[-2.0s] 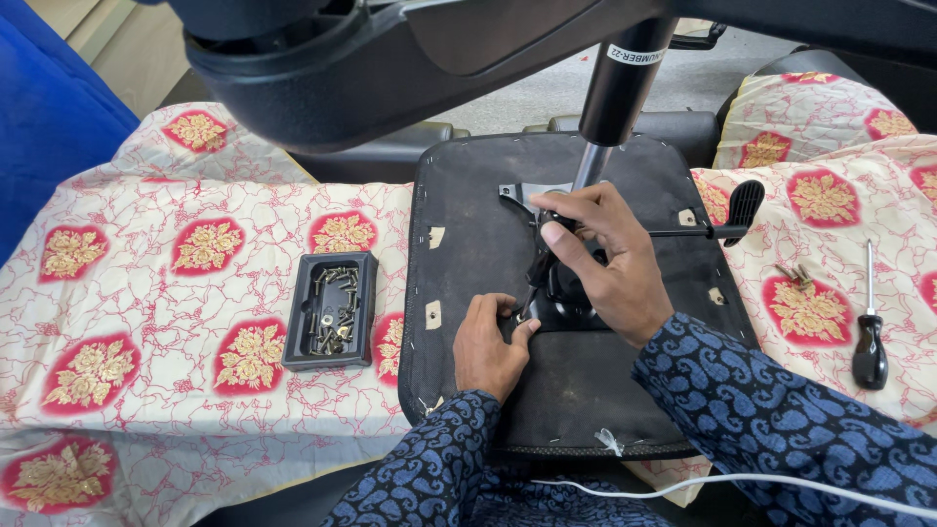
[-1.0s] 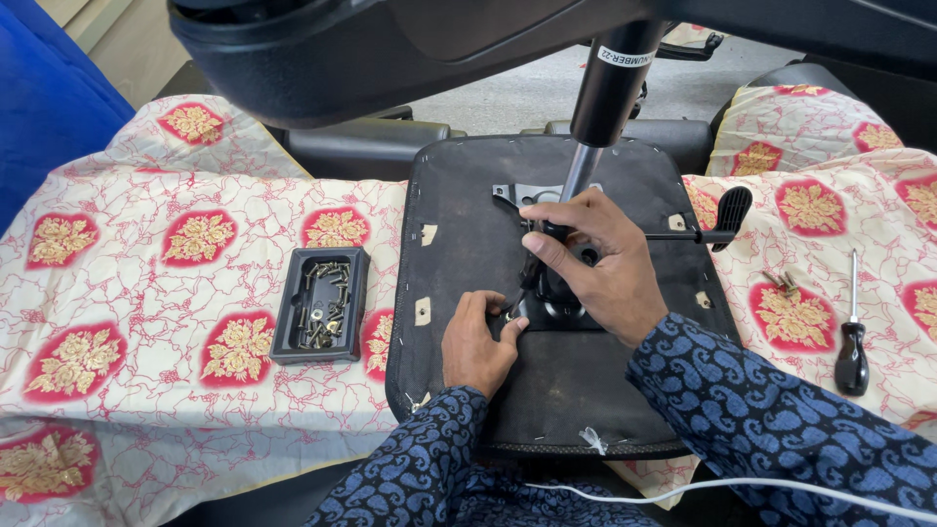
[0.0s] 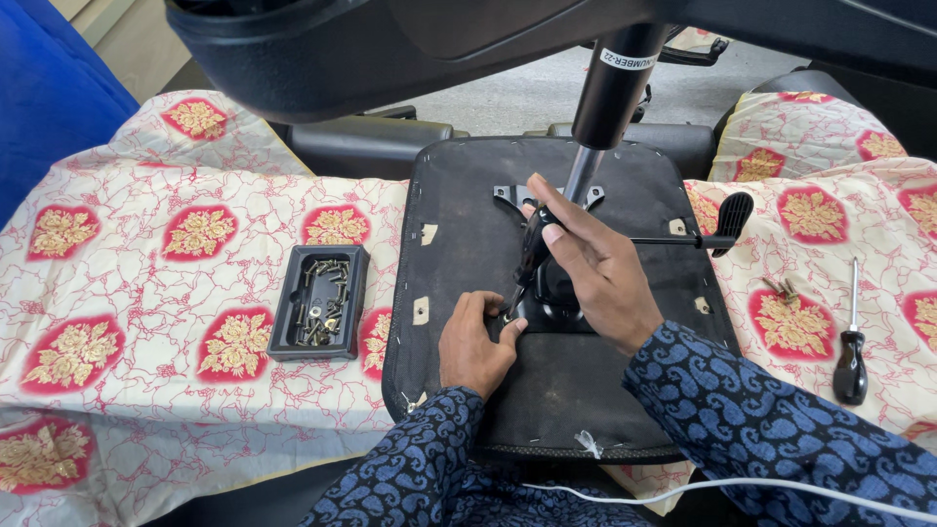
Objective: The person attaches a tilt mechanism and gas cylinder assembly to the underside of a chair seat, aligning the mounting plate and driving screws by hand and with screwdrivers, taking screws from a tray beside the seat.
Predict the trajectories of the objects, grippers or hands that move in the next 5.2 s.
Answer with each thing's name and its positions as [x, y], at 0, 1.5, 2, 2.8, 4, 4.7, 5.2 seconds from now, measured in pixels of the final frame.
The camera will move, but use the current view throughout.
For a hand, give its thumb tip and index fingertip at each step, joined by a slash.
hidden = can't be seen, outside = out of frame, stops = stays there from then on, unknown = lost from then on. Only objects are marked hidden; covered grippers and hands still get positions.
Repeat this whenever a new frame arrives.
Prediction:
right hand: [549, 234]/[536, 183] [543, 233]/[532, 202] [554, 230]/[539, 183] [532, 229]/[523, 195] [544, 228]/[531, 192] [532, 238]/[524, 200] [538, 230]/[527, 184]

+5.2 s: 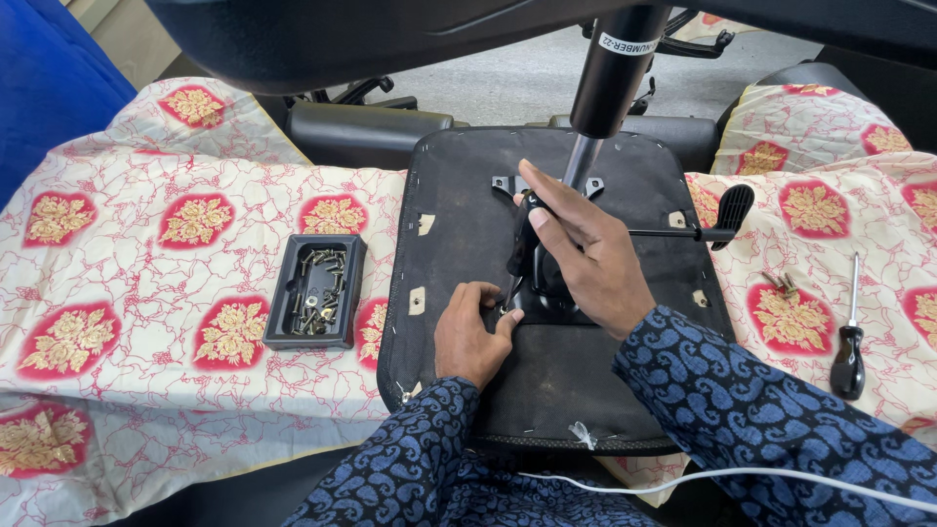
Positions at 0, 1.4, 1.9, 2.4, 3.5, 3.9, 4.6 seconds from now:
black-handled screwdriver: [521, 253] [526, 253] [527, 251] [541, 256] [544, 259] [527, 266] [532, 258]
left hand: [519, 315]/[494, 295] [517, 315]/[493, 295] [516, 317]/[492, 295] [521, 338]/[500, 298] [522, 374]/[496, 306] stops
right hand: [534, 217]/[524, 171] [529, 224]/[520, 195] [547, 219]/[539, 170] [574, 231]/[560, 177] [578, 233]/[570, 184] [531, 255]/[529, 212] [545, 231]/[537, 198]

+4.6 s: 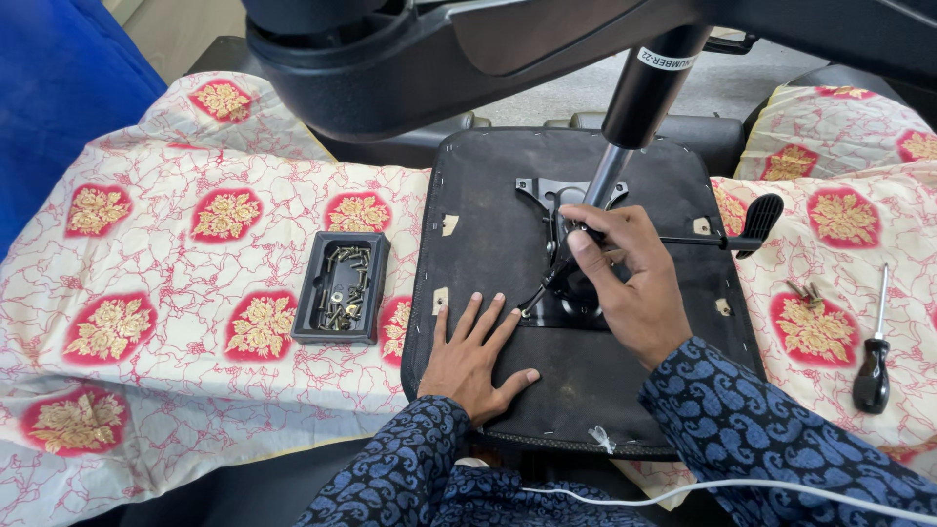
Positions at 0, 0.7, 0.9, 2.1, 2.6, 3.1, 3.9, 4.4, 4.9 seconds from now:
right hand: [574, 241]/[566, 208] [605, 252]/[589, 206] [590, 251]/[578, 223] [582, 245]/[577, 214] [581, 244]/[575, 214] [585, 239]/[581, 194] [576, 246]/[573, 208] [569, 250]/[568, 215] [573, 248]/[566, 214]

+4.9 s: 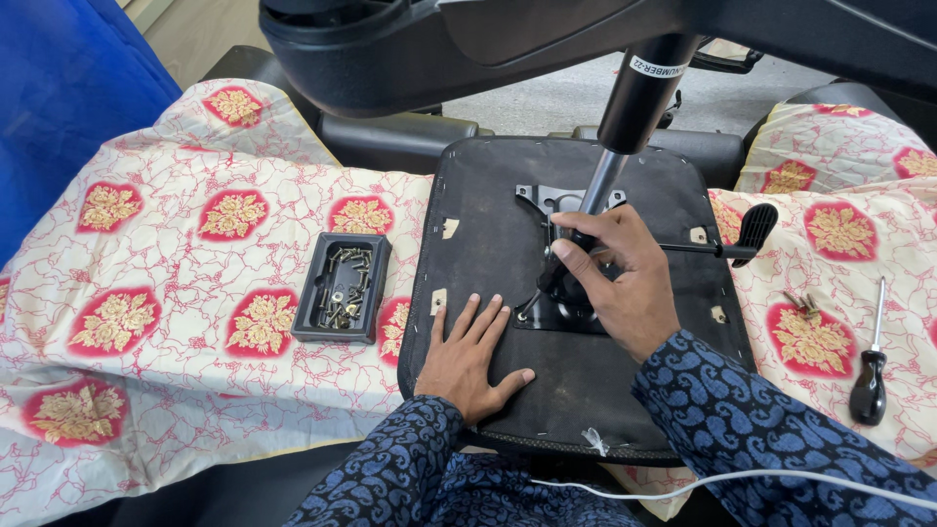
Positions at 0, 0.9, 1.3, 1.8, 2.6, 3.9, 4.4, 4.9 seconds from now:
right hand: [564, 248]/[557, 215] [571, 231]/[563, 193] [581, 230]/[569, 190] [585, 230]/[577, 192] [570, 236]/[564, 201] [570, 236]/[567, 206] [562, 240]/[560, 209] [562, 244]/[561, 207]

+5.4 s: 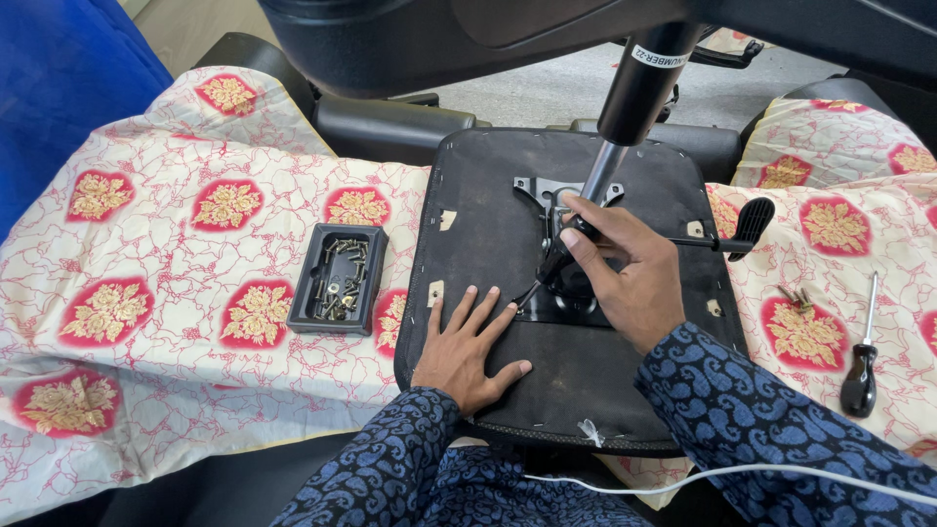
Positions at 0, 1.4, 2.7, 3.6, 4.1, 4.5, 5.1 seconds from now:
black-handled screwdriver: [553, 262] [556, 266] [479, 255] [467, 253] stops
left hand: [530, 369]/[512, 305] [531, 369]/[512, 305] [441, 340]/[411, 296] [332, 310]/[318, 295] [333, 296]/[329, 287] [332, 295]/[327, 285] [414, 272]/[422, 266]
right hand: [567, 239]/[567, 199] [566, 248]/[564, 205] [471, 324]/[457, 304] [397, 303]/[396, 296] [359, 304]/[353, 296] [357, 295]/[351, 288] [448, 283]/[443, 269]

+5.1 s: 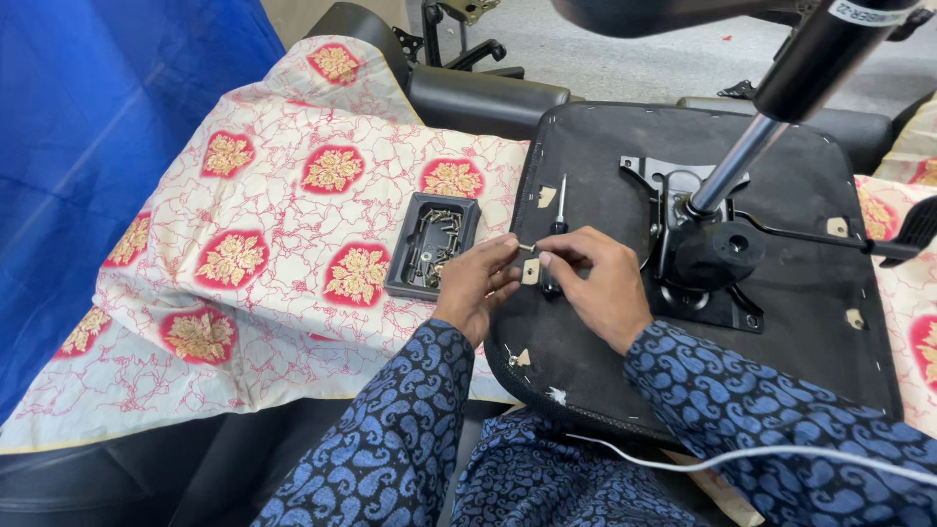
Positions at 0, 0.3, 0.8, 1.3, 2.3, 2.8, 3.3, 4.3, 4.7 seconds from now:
black-handled screwdriver: [558, 231] [558, 231] [558, 231] [558, 231] [556, 229] [688, 266] outside [878, 260] [865, 249]
brass screw: [526, 247] [634, 275] [777, 313] [774, 309] hidden hidden [808, 307] [786, 308] [786, 307]
left hand: [507, 245]/[513, 239] [615, 274]/[621, 270] [677, 312]/[664, 274] [771, 269]/[736, 207] [589, 266]/[559, 236] [707, 262]/[703, 275] [795, 345]/[771, 347] [790, 314]/[772, 302] [785, 310]/[771, 296]
right hand: [546, 258]/[542, 243] [640, 286]/[638, 267] [790, 310]/[797, 297] [789, 306]/[798, 292] [770, 316]/[791, 297] [732, 311]/[764, 266] outside [931, 218]/outside [925, 226]/outside

